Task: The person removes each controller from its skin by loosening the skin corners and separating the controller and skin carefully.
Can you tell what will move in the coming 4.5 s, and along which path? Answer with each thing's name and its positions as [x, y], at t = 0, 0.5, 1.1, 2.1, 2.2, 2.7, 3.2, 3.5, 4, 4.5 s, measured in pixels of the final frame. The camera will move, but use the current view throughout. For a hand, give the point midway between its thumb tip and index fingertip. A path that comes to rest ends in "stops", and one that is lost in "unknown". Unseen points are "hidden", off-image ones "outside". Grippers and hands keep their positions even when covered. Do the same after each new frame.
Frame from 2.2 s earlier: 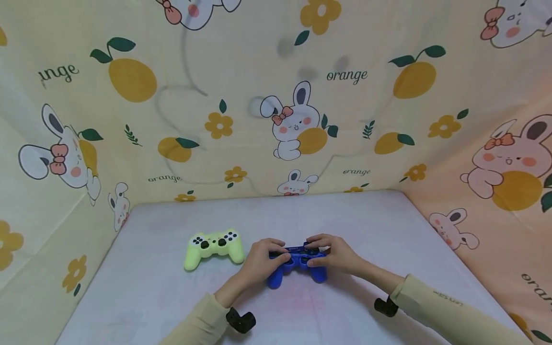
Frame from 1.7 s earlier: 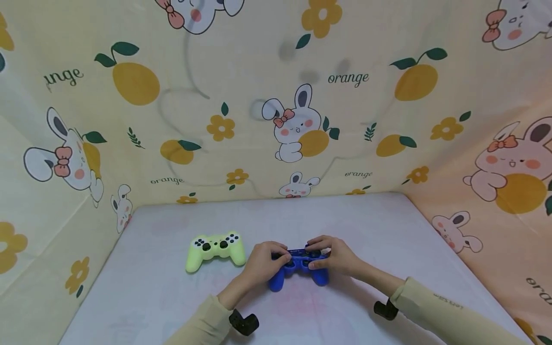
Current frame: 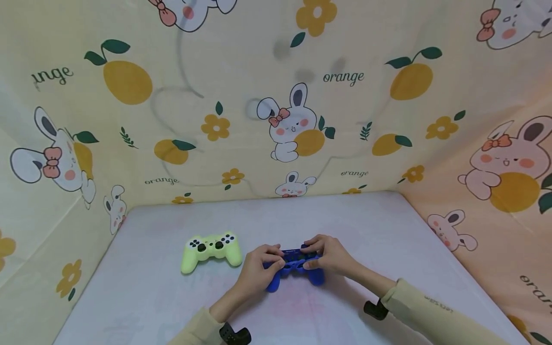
left hand: [290, 261] [289, 264] [285, 262] [276, 264] [276, 265] [277, 271] [277, 272] stops
right hand: [306, 257] [307, 257] [307, 257] [323, 263] stops

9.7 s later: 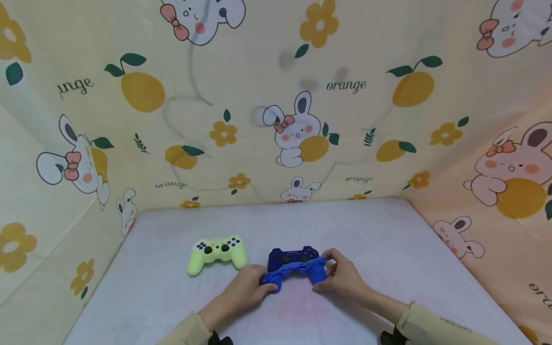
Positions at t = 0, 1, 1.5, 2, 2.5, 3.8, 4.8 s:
left hand: [277, 286] [278, 280] [278, 272] stops

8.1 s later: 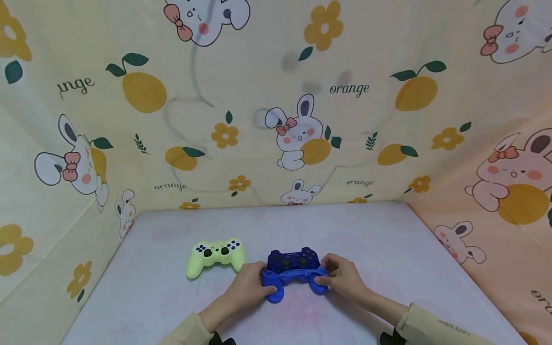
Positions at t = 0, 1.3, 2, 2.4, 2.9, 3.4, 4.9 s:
left hand: [278, 279] [279, 283] [279, 281] [280, 283] [286, 282] [286, 283] [289, 286]

